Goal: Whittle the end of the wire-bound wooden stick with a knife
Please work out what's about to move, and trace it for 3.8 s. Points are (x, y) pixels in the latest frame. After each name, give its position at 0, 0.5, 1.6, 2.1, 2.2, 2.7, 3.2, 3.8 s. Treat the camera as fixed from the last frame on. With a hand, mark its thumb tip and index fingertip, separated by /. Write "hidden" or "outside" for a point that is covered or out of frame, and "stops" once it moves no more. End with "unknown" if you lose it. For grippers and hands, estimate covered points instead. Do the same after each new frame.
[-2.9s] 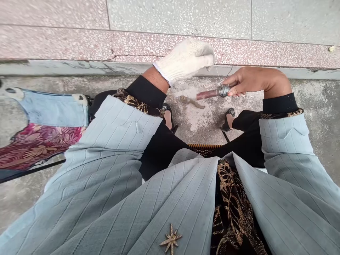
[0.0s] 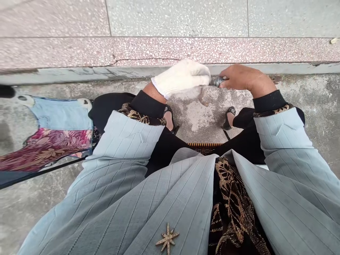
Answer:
wire-wound brown wooden stick: (222, 81) (226, 68) (241, 48) (236, 68) (233, 83) (255, 30) (226, 94) (226, 89)
small curved wooden stick: (201, 98) (199, 97) (205, 100) (194, 113) (192, 116) (192, 107) stops
left hand: (206, 83)/(205, 88) (208, 74)/(205, 81) (214, 76)/(214, 84) (216, 88)/(217, 94) (211, 79)/(213, 85) (212, 76)/(212, 83) (209, 80)/(210, 83) (215, 91)/(210, 96)
right hand: (216, 87)/(219, 84) (222, 78)/(220, 78) (238, 55)/(236, 50) (231, 74)/(235, 73) (225, 88)/(227, 86) (252, 29)/(252, 41) (228, 102)/(225, 100) (222, 94)/(227, 94)

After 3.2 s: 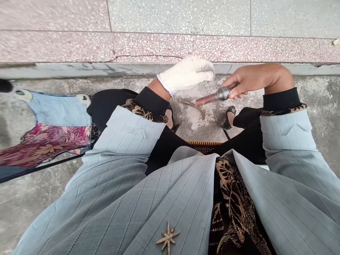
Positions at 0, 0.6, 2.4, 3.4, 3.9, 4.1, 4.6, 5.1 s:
wire-wound brown wooden stick: (227, 92) (227, 87) (230, 94) (229, 94) (238, 43) (231, 79) (248, 35) (230, 95)
small curved wooden stick: (193, 105) (194, 104) (196, 102) (199, 102) (205, 108) (209, 110) (198, 109) (200, 104)
left hand: (211, 78)/(211, 82) (216, 89)/(211, 95) (214, 83)/(213, 87) (213, 78)/(213, 81) (226, 78)/(225, 86) (220, 87)/(215, 93) (224, 74)/(223, 83) (215, 81)/(215, 84)
right hand: (229, 101)/(226, 99) (223, 93)/(228, 92) (232, 100)/(228, 99) (228, 101)/(229, 101) (230, 49)/(235, 51) (223, 86)/(228, 84) (242, 36)/(246, 46) (234, 102)/(231, 101)

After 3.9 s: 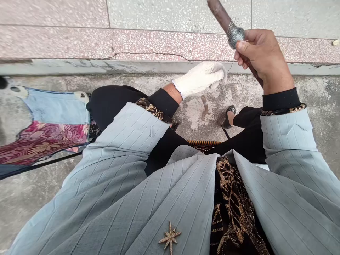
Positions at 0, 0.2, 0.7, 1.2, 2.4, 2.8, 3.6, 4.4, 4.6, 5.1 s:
wire-wound brown wooden stick: (240, 42) (232, 78) (250, 33) (231, 94) (245, 48) (233, 66) (236, 62) (236, 52) (238, 56) (262, 27)
small curved wooden stick: (206, 107) (209, 109) (198, 108) (200, 103) (196, 101) (194, 96) (200, 108) (205, 100) (207, 101) (206, 104)
left hand: (227, 77)/(226, 85) (220, 86)/(216, 92) (225, 73)/(224, 82) (216, 80)/(216, 83) (220, 67)/(221, 76) (219, 83)/(214, 90) (220, 81)/(219, 87) (222, 78)/(220, 86) (222, 82)/(220, 89) (221, 71)/(223, 79)
right hand: (232, 48)/(237, 50) (224, 86)/(228, 84) (244, 34)/(248, 45) (235, 101)/(232, 100) (239, 52)/(236, 60) (222, 72)/(229, 73) (232, 69)/(235, 69) (231, 58)/(232, 62) (232, 65)/(235, 67) (266, 18)/(261, 36)

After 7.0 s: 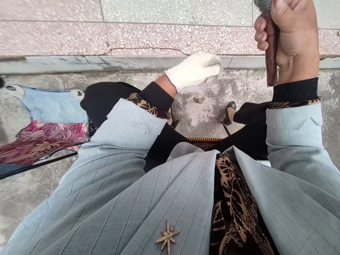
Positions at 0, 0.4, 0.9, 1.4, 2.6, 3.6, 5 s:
wire-wound brown wooden stick: (268, 11) (238, 49) (251, 39) (235, 57) (232, 80) (234, 68) (237, 42)
small curved wooden stick: (199, 100) (203, 96) (203, 101) (200, 100) (194, 89) (206, 92) (201, 94)
left hand: (220, 71)/(220, 79) (219, 77)/(216, 86) (215, 58)/(215, 70) (220, 80)/(217, 88) (213, 72)/(213, 77) (216, 65)/(217, 71) (220, 76)/(216, 83)
right hand: outside/(268, 18) (232, 55)/(233, 57) (244, 46)/(237, 49) (234, 64)/(234, 64) (230, 87)/(235, 83) (233, 77)/(226, 74) (234, 51)/(233, 50)

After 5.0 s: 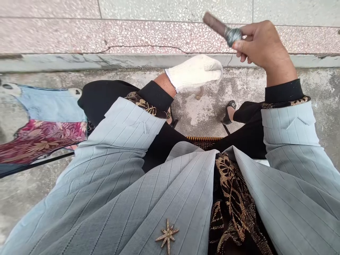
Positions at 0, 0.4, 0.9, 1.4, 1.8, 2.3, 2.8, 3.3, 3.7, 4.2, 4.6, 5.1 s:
wire-wound brown wooden stick: (237, 40) (242, 51) (239, 36) (228, 87) (259, 15) (230, 78) (235, 43) (235, 53) (235, 61) (239, 75) (234, 64) (242, 68)
small curved wooden stick: (201, 93) (198, 89) (203, 99) (189, 92) (205, 93) (189, 100) (191, 101) (193, 103) (195, 104) (196, 108) (196, 109) (204, 103)
left hand: (220, 75)/(216, 82) (217, 63)/(221, 71) (224, 79)/(222, 88) (213, 68)/(213, 74) (224, 79)/(220, 87) (210, 60)/(206, 71) (209, 84)/(208, 87) (211, 83)/(210, 87) (211, 91)/(211, 95) (207, 84)/(210, 89) (215, 99)/(214, 104) (209, 78)/(209, 84)
right hand: (235, 49)/(233, 49) (238, 62)/(230, 62) (236, 44)/(237, 45) (230, 92)/(228, 90) (255, 14)/(256, 25) (232, 81)/(228, 80) (229, 49)/(229, 51) unknown

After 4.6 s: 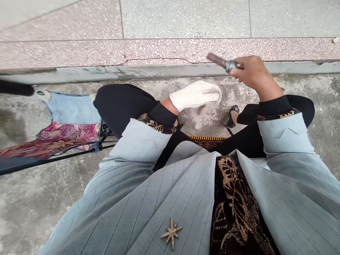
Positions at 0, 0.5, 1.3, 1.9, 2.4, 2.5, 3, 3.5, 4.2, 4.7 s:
wire-wound brown wooden stick: (234, 68) (241, 68) (229, 92) (239, 59) (228, 103) (230, 94) (236, 61) (228, 101) (235, 70) (232, 76)
small curved wooden stick: (201, 108) (207, 104) (198, 115) (191, 110) (204, 107) (198, 108) (212, 107) (197, 111) (202, 104) (206, 99)
left hand: (218, 99)/(218, 104) (212, 81)/(212, 87) (213, 96)/(213, 99) (217, 91)/(217, 97) (213, 89)/(213, 92) (213, 85)/(213, 88) (218, 100)/(218, 104) (210, 84)/(211, 88) (217, 100)/(216, 104) (209, 77)/(209, 82)
right hand: (226, 72)/(231, 73) (235, 75)/(231, 74) (226, 98)/(228, 95) (234, 63)/(236, 67) (226, 105)/(224, 102) (229, 100)/(224, 97) (229, 65)/(229, 63) (227, 102)/(224, 98) (233, 76)/(234, 75) (232, 84)/(226, 81)

